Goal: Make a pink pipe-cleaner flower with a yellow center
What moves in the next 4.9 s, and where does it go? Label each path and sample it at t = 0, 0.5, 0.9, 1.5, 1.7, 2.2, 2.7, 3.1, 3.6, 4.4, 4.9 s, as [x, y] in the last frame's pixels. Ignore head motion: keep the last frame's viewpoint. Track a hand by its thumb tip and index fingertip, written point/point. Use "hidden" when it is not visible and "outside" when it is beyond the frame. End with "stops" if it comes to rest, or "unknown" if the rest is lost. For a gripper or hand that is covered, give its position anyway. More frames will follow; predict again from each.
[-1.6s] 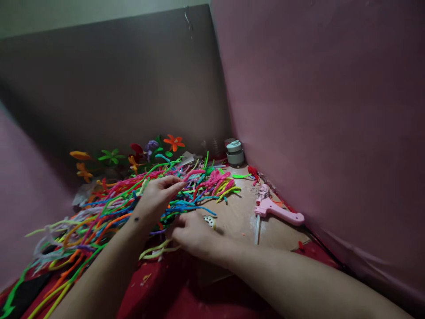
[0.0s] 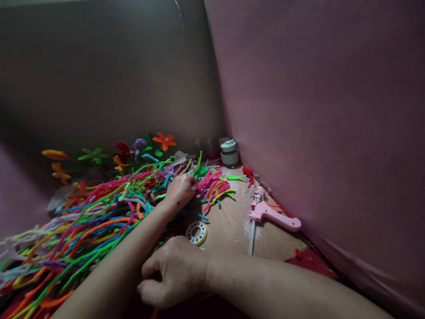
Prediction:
pink pipe cleaner: hidden hidden hidden hidden hidden hidden hidden hidden hidden [154, 183] [134, 225]
left hand: [195, 185]/[196, 187] [193, 184]/[194, 186] [194, 185]/[196, 188] [171, 229]/[177, 233] [182, 253]/[189, 249] outside/[242, 280] unknown
right hand: [138, 295]/[152, 291] [139, 295]/[150, 292] [141, 293]/[155, 290] [177, 207]/[178, 221] [190, 190]/[197, 198] [196, 180]/[204, 179] [155, 201]/[157, 206] [126, 227]/[125, 229] [138, 217]/[140, 219] [154, 166]/[161, 176] [155, 199]/[152, 212]

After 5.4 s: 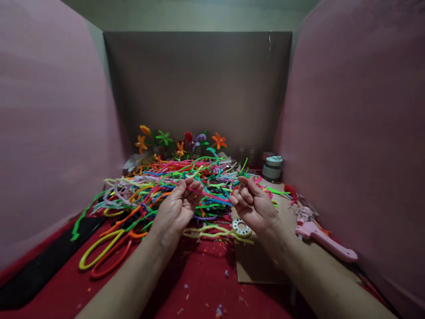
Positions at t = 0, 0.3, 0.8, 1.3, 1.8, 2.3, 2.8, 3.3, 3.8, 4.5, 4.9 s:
pink pipe cleaner: [218, 199] [216, 203] [216, 204] [216, 202] [209, 204] [228, 206] [202, 177] [208, 186] [214, 199] [212, 197] [211, 194]
left hand: [185, 182]/[191, 182] [183, 177]/[191, 178] [183, 177]/[192, 177] [179, 176]/[186, 181] [182, 179]/[179, 170] unknown
right hand: [249, 176]/[242, 179] [247, 178]/[248, 188] [250, 179]/[254, 195] [253, 177]/[260, 193] [259, 174]/[255, 186] [248, 179]/[247, 184] [254, 175]/[242, 180] [230, 193]/[224, 193] [220, 202]/[222, 220] [222, 208]/[221, 211] [218, 213]/[218, 213]

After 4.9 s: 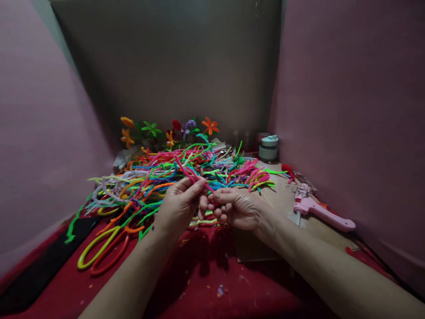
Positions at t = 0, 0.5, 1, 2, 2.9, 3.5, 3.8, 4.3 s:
pink pipe cleaner: [201, 181] [200, 181] [202, 181] [200, 183] [207, 185] [214, 185] [221, 193] [203, 201]
left hand: [205, 183]/[207, 186] [207, 184]/[207, 187] [208, 187]/[206, 194] [207, 185]/[203, 196] [213, 189]/[208, 198] [210, 195]/[216, 192] [211, 200]/[210, 203] [209, 201]/[198, 210]
right hand: [211, 199]/[210, 200] [210, 198]/[216, 198] [208, 201]/[215, 200] [209, 206]/[216, 212] [212, 201]/[216, 202] [217, 201]/[221, 201] [215, 204]/[222, 207] [216, 203]/[213, 211]

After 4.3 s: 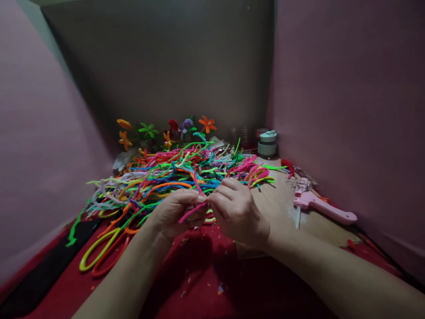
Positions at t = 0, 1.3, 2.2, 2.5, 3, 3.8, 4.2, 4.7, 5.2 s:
pink pipe cleaner: [200, 199] [204, 183] [208, 196] [209, 202] [207, 200] [205, 196] [208, 197] [208, 202] [208, 198]
left hand: [205, 200]/[195, 209] [203, 190]/[205, 189] [204, 196]/[204, 202] [204, 198]/[204, 205] [207, 196]/[208, 201] [205, 194]/[201, 201] [209, 194]/[208, 195] [208, 196]/[206, 202] [208, 193]/[206, 200]
right hand: [212, 201]/[210, 210] [207, 196]/[209, 201] [213, 197]/[213, 208] [215, 202]/[211, 214] [208, 206]/[209, 212] [203, 204]/[204, 215] [205, 206]/[204, 215] stops

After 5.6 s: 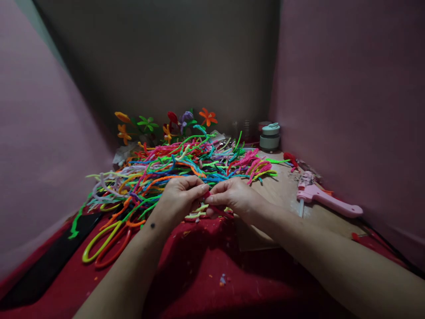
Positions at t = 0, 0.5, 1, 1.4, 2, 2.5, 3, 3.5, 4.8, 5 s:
pink pipe cleaner: [207, 194] [206, 193] [205, 197] [206, 200] [208, 192] [216, 183] [220, 181] [219, 178] [212, 184] [217, 191]
left hand: [210, 188]/[204, 199] [208, 187]/[207, 191] [206, 191]/[205, 201] [208, 193]/[203, 202] [209, 183]/[205, 188] [208, 185]/[210, 179] [217, 192]/[221, 194] [211, 191]/[220, 190] [211, 200]/[217, 203] [216, 198]/[219, 193]
right hand: [206, 202]/[206, 206] [206, 202]/[209, 207] [207, 204]/[209, 210] [206, 205]/[211, 212] [209, 198]/[214, 206] [213, 181]/[218, 185] [216, 181]/[221, 185] [218, 179]/[225, 184] [215, 191]/[217, 200] [215, 190]/[218, 197]

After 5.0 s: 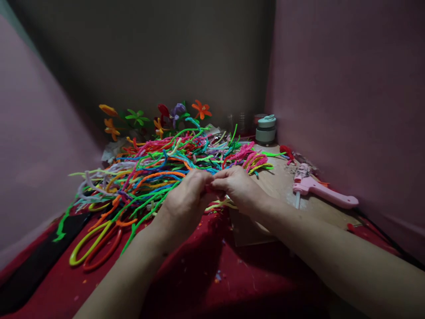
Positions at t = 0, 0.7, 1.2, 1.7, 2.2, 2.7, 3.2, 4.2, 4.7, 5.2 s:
pink pipe cleaner: [210, 187] [207, 173] [211, 174] [209, 174] [211, 170] [217, 175] [207, 167] stops
left hand: [210, 194]/[213, 189] [209, 187]/[208, 167] [214, 187]/[210, 171] [211, 190]/[212, 179] [212, 181]/[210, 189] [213, 180]/[214, 185] [204, 175]/[203, 179] [209, 180]/[206, 178] [205, 181]/[206, 180] [209, 179]/[207, 182]
right hand: [208, 185]/[212, 193] [207, 177]/[212, 180] [211, 175]/[214, 178] [208, 175]/[213, 179] [209, 172]/[213, 176] [217, 164]/[220, 169] [208, 175]/[216, 180] [205, 175]/[211, 179] [207, 171]/[210, 184] [207, 172]/[210, 182]

